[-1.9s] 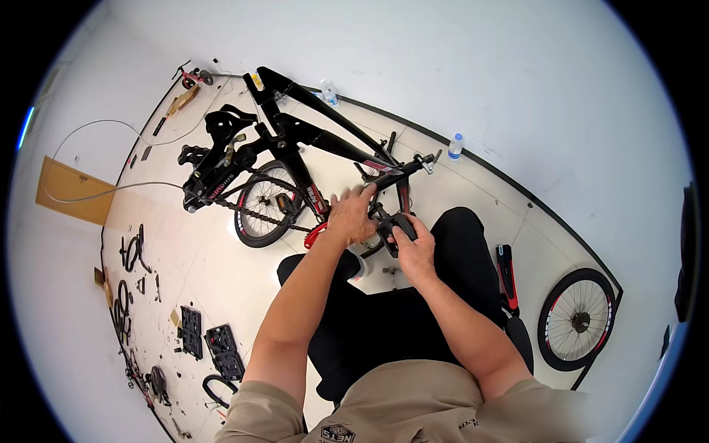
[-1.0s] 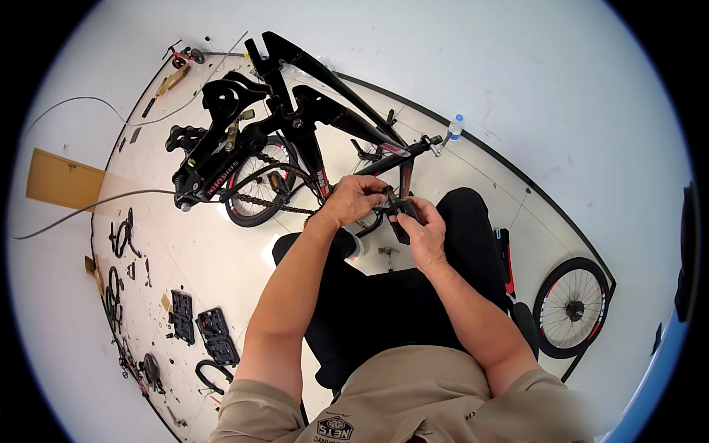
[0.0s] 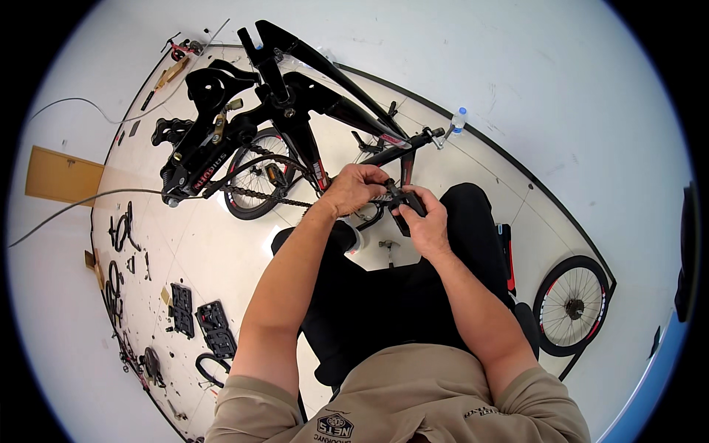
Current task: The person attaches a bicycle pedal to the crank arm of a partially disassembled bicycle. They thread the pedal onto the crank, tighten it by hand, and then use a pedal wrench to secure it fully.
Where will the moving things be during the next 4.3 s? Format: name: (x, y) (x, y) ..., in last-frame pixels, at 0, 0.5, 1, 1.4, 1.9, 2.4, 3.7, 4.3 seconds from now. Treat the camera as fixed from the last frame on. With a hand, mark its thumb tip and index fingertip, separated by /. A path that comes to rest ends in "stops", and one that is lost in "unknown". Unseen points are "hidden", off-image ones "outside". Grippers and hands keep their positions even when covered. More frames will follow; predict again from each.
left hand: (383, 193)/(388, 183) (389, 202)/(388, 182) (396, 218)/(386, 180) (385, 208)/(381, 184) (381, 215)/(380, 188) stops
right hand: (401, 208)/(402, 193) (407, 202)/(404, 192) (410, 201)/(409, 191) (403, 200)/(400, 192) (406, 186)/(387, 194) (390, 186)/(376, 197) (388, 186)/(380, 193) (394, 188)/(383, 194)

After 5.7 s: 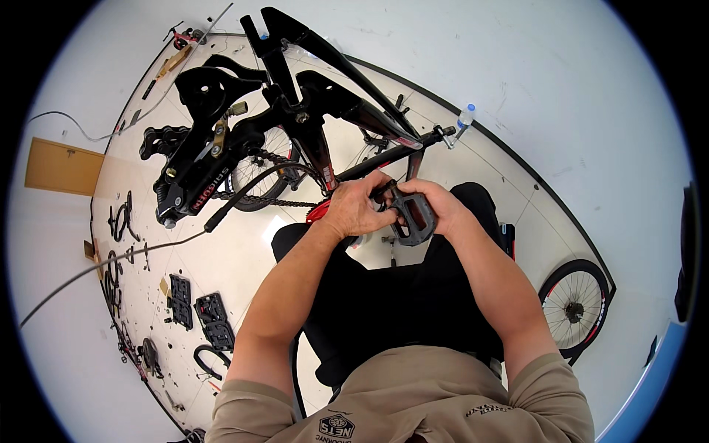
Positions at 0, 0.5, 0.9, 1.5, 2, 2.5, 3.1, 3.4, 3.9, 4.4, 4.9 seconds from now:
left hand: (391, 214)/(385, 185) (389, 214)/(386, 184) (388, 213)/(385, 183) (392, 214)/(387, 185) (391, 211)/(386, 183) (392, 213)/(387, 182) (394, 213)/(387, 185) (393, 213)/(387, 187) (393, 211)/(385, 184) (396, 190)/(398, 178) (399, 190)/(404, 179)
right hand: (400, 185)/(390, 195) (400, 186)/(390, 192) (397, 186)/(390, 192) (401, 185)/(390, 195) (397, 184)/(389, 191) (400, 197)/(391, 198) (402, 196)/(392, 198) (408, 187)/(396, 195) (414, 211)/(403, 189) (411, 210)/(400, 195) (409, 212)/(404, 198)

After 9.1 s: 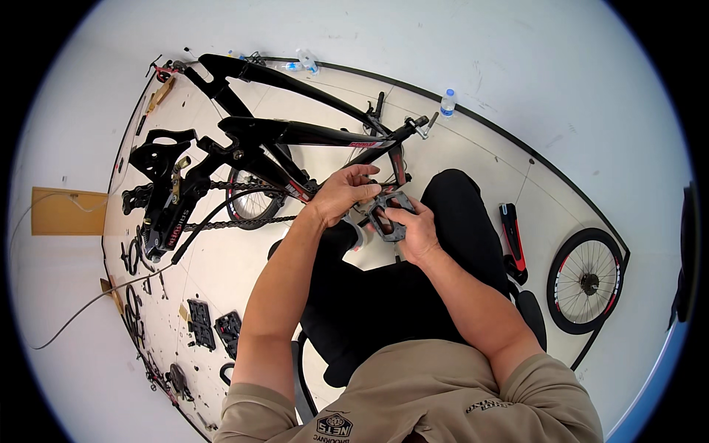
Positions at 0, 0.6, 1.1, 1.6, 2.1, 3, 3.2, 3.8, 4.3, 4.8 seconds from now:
left hand: (377, 192)/(378, 169) (379, 194)/(379, 171) (375, 195)/(381, 168) (371, 197)/(380, 171) (373, 194)/(377, 180) (370, 196)/(377, 183) (375, 190)/(377, 183) (376, 178)/(371, 170) (373, 185)/(376, 172) (377, 185)/(379, 172)
right hand: (388, 210)/(383, 199) (387, 211)/(389, 200) (385, 210)/(382, 203) (399, 199)/(380, 198) (396, 199)/(383, 200) (398, 205)/(383, 190) (400, 204)/(385, 190) (390, 196)/(381, 185) (390, 201)/(384, 188) (390, 203)/(387, 187)

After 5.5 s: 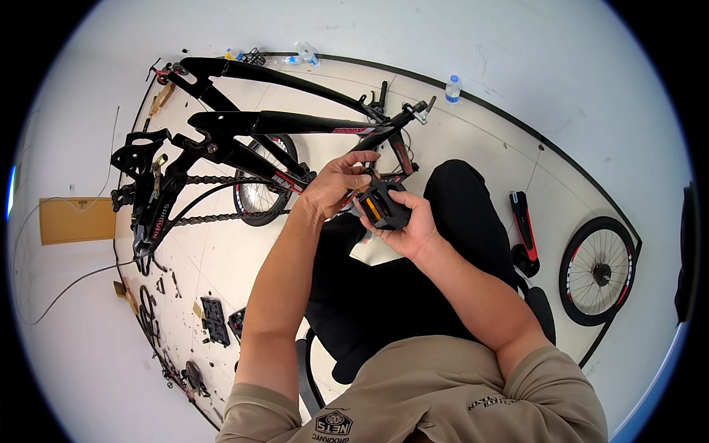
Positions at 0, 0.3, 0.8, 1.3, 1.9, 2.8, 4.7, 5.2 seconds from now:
black bicycle pedal: (383, 206) (383, 206) (384, 206) (381, 204) (392, 204) (392, 203) (403, 201) (400, 202)
left hand: (371, 179)/(377, 159) (375, 176)/(378, 164) (373, 177)/(376, 159) (355, 194)/(359, 171) (375, 203)/(367, 171) (381, 196)/(378, 169) (385, 196)/(375, 173) (382, 198)/(373, 174)
right hand: (393, 191)/(371, 189) (393, 191)/(374, 189) (392, 190)/(375, 189) (390, 190)/(374, 188) (393, 190)/(384, 186) (391, 191)/(381, 185) (383, 171)/(377, 182) (382, 173)/(374, 183)

